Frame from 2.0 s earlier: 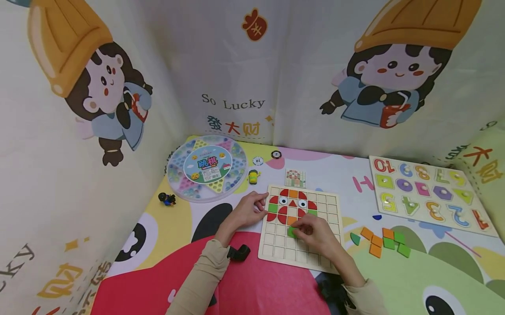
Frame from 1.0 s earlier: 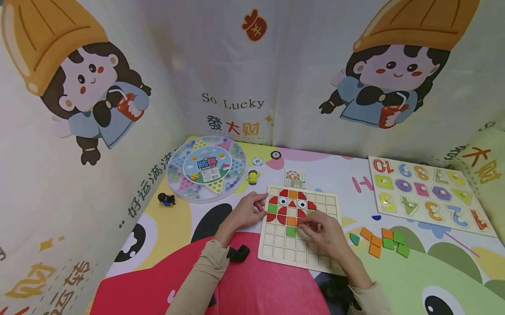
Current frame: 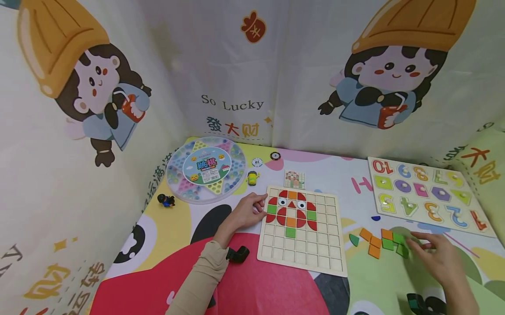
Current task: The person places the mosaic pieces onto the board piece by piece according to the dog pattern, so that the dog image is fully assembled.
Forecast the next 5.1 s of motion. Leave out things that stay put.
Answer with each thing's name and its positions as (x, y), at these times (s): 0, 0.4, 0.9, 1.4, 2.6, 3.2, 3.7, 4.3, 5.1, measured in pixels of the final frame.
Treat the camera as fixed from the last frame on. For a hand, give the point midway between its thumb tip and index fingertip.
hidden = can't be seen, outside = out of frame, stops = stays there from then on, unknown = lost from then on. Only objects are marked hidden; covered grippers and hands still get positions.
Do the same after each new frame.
green square tile: (398, 238) (398, 238) (398, 238) (397, 238) (302, 235) (289, 243) stops
right hand: (412, 238) (411, 245) (406, 243) (404, 243) (306, 238) (290, 248) (303, 238) (341, 231) (377, 235)

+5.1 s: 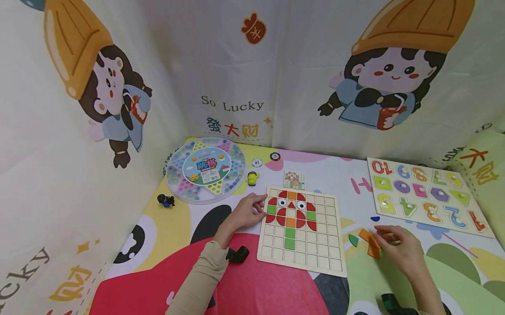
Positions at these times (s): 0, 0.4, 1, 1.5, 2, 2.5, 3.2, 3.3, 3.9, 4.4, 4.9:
orange square tile: (365, 234) (364, 233) (345, 226) (305, 231) (299, 234) stops
orange square tile: (383, 233) (383, 233) (383, 233) (383, 233) (383, 233) (383, 233) (383, 233) (383, 232) (372, 230) (319, 232) (311, 237)
right hand: (376, 235) (371, 239) (350, 229) (308, 233) (302, 237) (320, 230) (390, 234) (390, 236) (377, 233) (324, 234) (314, 239)

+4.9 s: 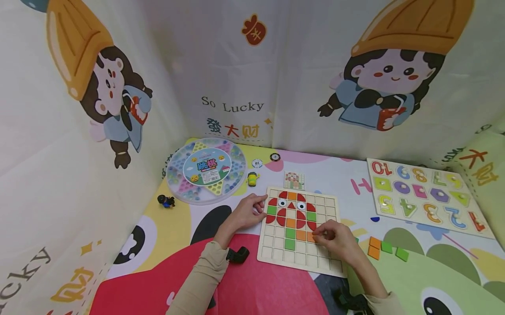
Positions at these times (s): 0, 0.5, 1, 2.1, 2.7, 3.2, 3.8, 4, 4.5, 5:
teal quarter-circle tile: (357, 240) (357, 240) (353, 239) (314, 236) (323, 237) stops
right hand: (314, 239) (351, 230) (354, 242) (317, 238) (324, 237) (322, 240) (363, 216) (377, 216) (383, 223) (386, 222)

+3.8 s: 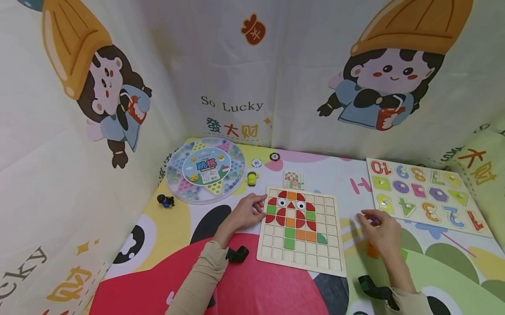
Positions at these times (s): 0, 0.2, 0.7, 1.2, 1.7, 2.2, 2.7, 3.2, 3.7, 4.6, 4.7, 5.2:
blue semicircle tile: (375, 219) (376, 218) (377, 217) (379, 216) (376, 218) (336, 235) (331, 242) stops
orange square tile: (374, 242) (374, 242) (374, 242) (374, 242) (374, 242) (374, 242) (374, 242) (374, 242) (374, 242) (373, 242) (373, 242) (360, 232)
right hand: (362, 216) (377, 216) (383, 222) (385, 221) (379, 222) (341, 234) (334, 242) (349, 234) (385, 242) (378, 246) (377, 246) (363, 237)

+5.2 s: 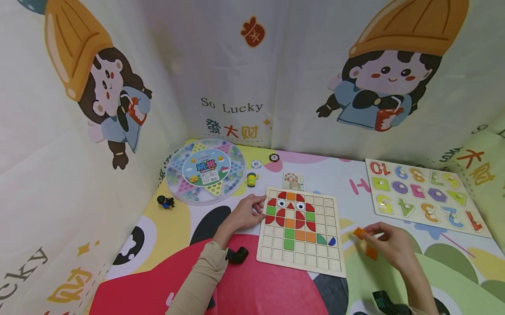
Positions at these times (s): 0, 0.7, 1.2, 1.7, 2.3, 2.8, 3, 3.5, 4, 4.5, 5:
orange square tile: (360, 233) (300, 245) stops
orange square tile: (372, 253) (372, 253) (372, 253) (372, 253) (372, 253) (372, 252) (365, 247) (316, 248) (311, 248) stops
right hand: (362, 238) (303, 246) (302, 248) (332, 231) (372, 256) (372, 256) (365, 250) (317, 249) (310, 252) (331, 237) (391, 241)

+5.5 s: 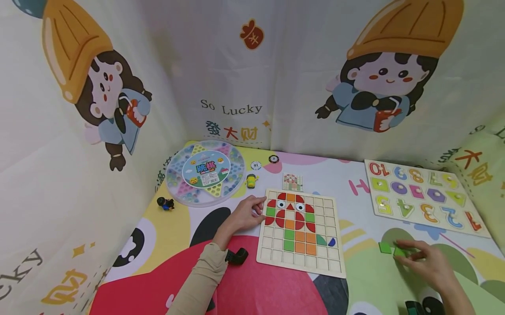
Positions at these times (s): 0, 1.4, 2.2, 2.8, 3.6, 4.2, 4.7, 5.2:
green square tile: (399, 253) (336, 235) (296, 246) (322, 246) (322, 251) stops
green square tile: (385, 248) (385, 248) (385, 248) (385, 248) (385, 248) (385, 248) (384, 246) (369, 243)
right hand: (400, 254) (341, 235) (298, 244) (325, 246) (335, 240) (386, 246) (387, 250) (380, 245)

